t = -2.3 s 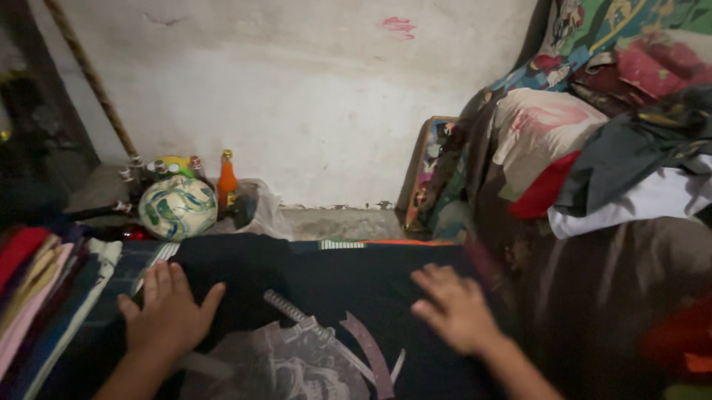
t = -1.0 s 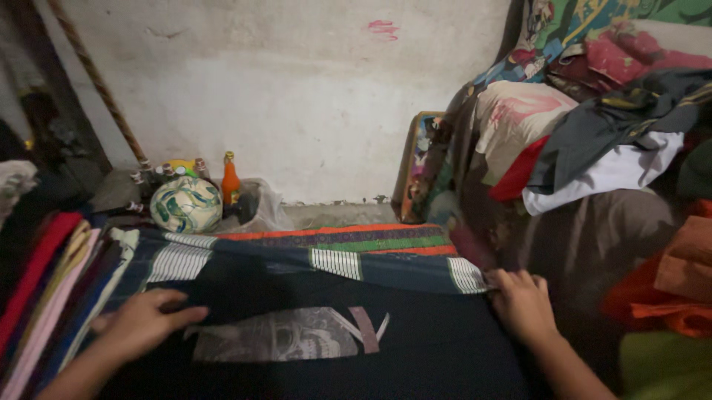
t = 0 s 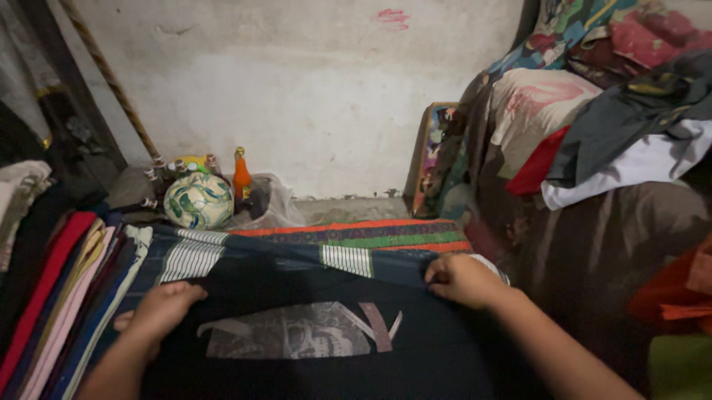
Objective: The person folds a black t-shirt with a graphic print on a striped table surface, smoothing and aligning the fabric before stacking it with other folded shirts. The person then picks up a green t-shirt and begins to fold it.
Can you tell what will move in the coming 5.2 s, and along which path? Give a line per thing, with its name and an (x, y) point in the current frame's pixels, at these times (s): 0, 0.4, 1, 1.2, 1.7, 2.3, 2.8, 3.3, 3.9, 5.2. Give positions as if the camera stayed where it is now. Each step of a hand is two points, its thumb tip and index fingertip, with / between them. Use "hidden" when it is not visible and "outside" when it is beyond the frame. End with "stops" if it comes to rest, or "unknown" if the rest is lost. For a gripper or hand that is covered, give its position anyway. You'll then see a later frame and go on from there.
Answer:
black t-shirt with graphic print: (323, 339) (323, 341) (333, 338) (332, 348) (331, 349) (339, 345) (335, 349) (329, 353) (329, 346) (334, 344)
left hand: (203, 293)/(200, 303) (199, 297)/(200, 307) (202, 284)/(194, 281) (175, 295)/(177, 284) (171, 293)/(152, 313) (170, 277)/(151, 280) (182, 300)/(156, 286) (171, 285)/(166, 311) (127, 287)/(138, 273) (219, 288)/(218, 303)
right hand: (435, 294)/(434, 282) (483, 260)/(494, 252) (513, 289)/(502, 272) (541, 292)/(536, 280) (516, 285)/(511, 296) (504, 269)/(492, 290) (512, 292)/(514, 301) (516, 300)/(528, 285) (475, 295)/(490, 268) (287, 283)/(299, 259)

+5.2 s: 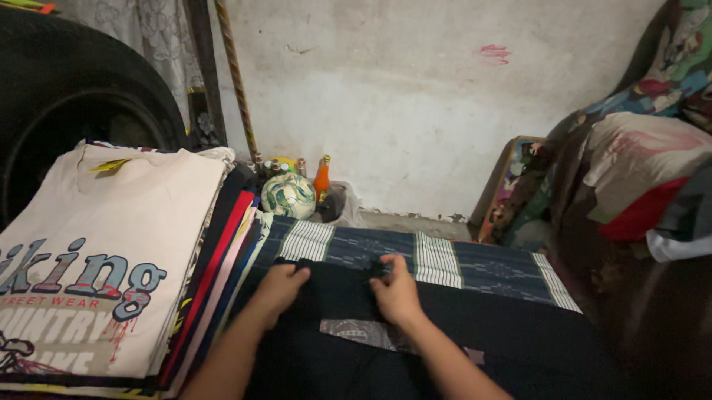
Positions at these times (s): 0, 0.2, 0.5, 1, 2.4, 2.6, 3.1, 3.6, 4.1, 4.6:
black t-shirt with graphic print: (406, 344) (406, 347) (421, 349) (422, 350) (403, 353) (381, 361) (355, 357) (338, 357) (351, 358) (351, 358)
left hand: (308, 271)/(303, 284) (301, 273)/(295, 291) (297, 283)/(284, 288) (338, 307)/(316, 269) (407, 332)/(407, 322) (420, 305)/(433, 298) (298, 296)/(308, 305) (276, 306)/(278, 289) (330, 325)/(307, 288) (331, 327)/(308, 299)
right hand: (371, 279)/(382, 259) (374, 281)/(377, 266) (368, 292)/(366, 284) (366, 299)/(372, 275) (607, 344)/(597, 343) (498, 309)/(503, 286) (446, 313)/(441, 307) (451, 317)/(446, 316) (400, 318)/(414, 290) (409, 379)/(430, 334)

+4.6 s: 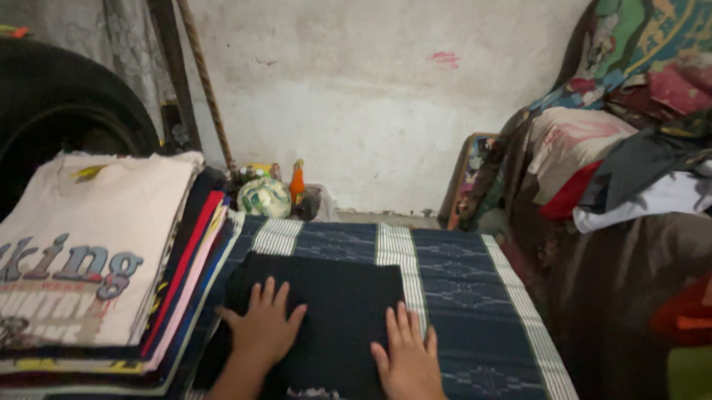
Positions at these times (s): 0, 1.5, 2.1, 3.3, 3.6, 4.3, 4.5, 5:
black t-shirt with graphic print: (317, 328) (389, 278) (380, 307) (372, 303) (373, 293) (382, 292) (387, 297) (401, 300)
left hand: (302, 309)/(281, 288) (329, 163)/(323, 156) (309, 348)/(312, 337) (313, 339)/(298, 333) (322, 303)/(306, 295) (325, 249)/(323, 254) (353, 259)/(326, 251) (380, 255)/(387, 262)
right hand: (375, 351)/(393, 311) (480, 185)/(474, 170) (453, 372)/(447, 373) (440, 345)/(455, 327) (426, 302)/(441, 291) (426, 289)/(412, 275) (462, 328)/(455, 320) (419, 293)/(429, 285)

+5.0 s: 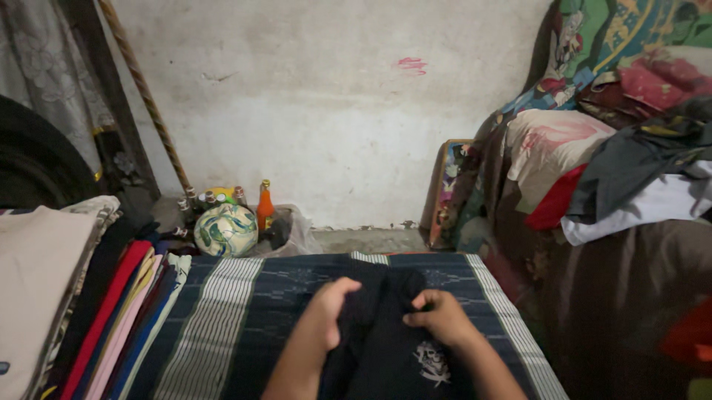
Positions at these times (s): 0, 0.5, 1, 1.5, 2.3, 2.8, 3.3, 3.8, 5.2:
black t-shirt with graphic print: (384, 339) (342, 308) (358, 362) (357, 357) (361, 337) (364, 337) (377, 314) (355, 315) (337, 334)
left hand: (357, 284)/(366, 290) (148, 304)/(179, 280) (162, 363)/(135, 354) (234, 329)/(209, 311) (258, 385)/(269, 338) (232, 362)/(226, 344) (209, 354)/(208, 328) (144, 268)/(134, 247) (147, 336)/(146, 336)
right hand: (406, 321)/(416, 311) (526, 276)/(536, 272) (564, 350)/(561, 347) (447, 328)/(454, 306) (506, 398)/(485, 360) (519, 339)/(518, 341) (583, 288)/(553, 297) (616, 225)/(591, 239) (535, 342)/(531, 336)

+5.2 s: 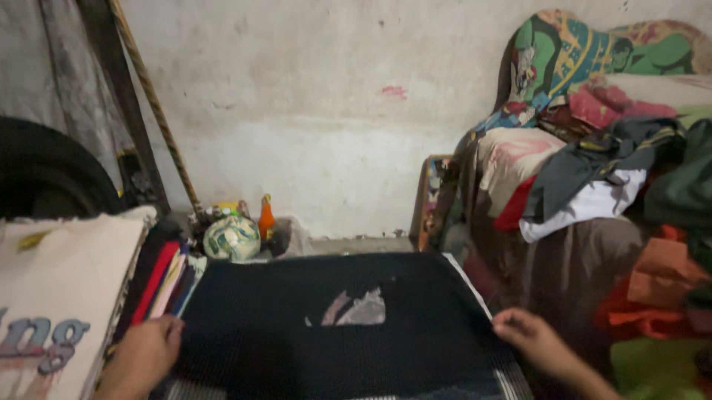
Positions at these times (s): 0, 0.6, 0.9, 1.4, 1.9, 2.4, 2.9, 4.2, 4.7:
black t-shirt with graphic print: (334, 322) (334, 335) (338, 336) (332, 334) (333, 334) (337, 331) stops
left hand: (179, 325)/(177, 326) (157, 399)/(158, 389) (266, 352)/(261, 336) (373, 396)/(357, 342) (374, 394)/(359, 342) (373, 381)/(358, 339) (373, 354)/(365, 355) outside/(186, 381) (283, 381)/(269, 341)
right hand: (501, 326)/(499, 322) (510, 378)/(514, 360) (513, 344)/(513, 362) (518, 365)/(526, 369) (526, 371)/(534, 384) (509, 368)/(518, 372) (518, 358)/(520, 365) (406, 376)/(411, 341) (445, 368)/(453, 335)

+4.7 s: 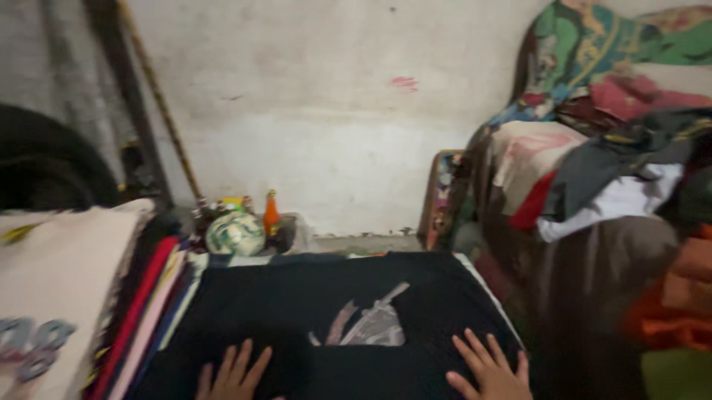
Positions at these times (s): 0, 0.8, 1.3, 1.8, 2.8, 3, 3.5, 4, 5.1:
black t-shirt with graphic print: (339, 328) (342, 317) (337, 327) (382, 341) (463, 311) (472, 287) (543, 241) (425, 283) (359, 325)
left hand: (279, 386)/(265, 343) (404, 331)/(399, 326) (252, 376)/(252, 360) (306, 356)/(310, 308) (452, 241)/(449, 230) (449, 234)/(464, 193) (386, 264)/(386, 269) (249, 244)/(247, 240) (271, 278)/(262, 285)
right hand: (448, 373)/(457, 339) (460, 302)/(463, 303) (452, 300)/(454, 298) (315, 323)/(305, 306) (456, 291)/(446, 221) (491, 223)/(477, 212) outside/(701, 75) (568, 199)/(558, 202) (454, 295)/(454, 288)

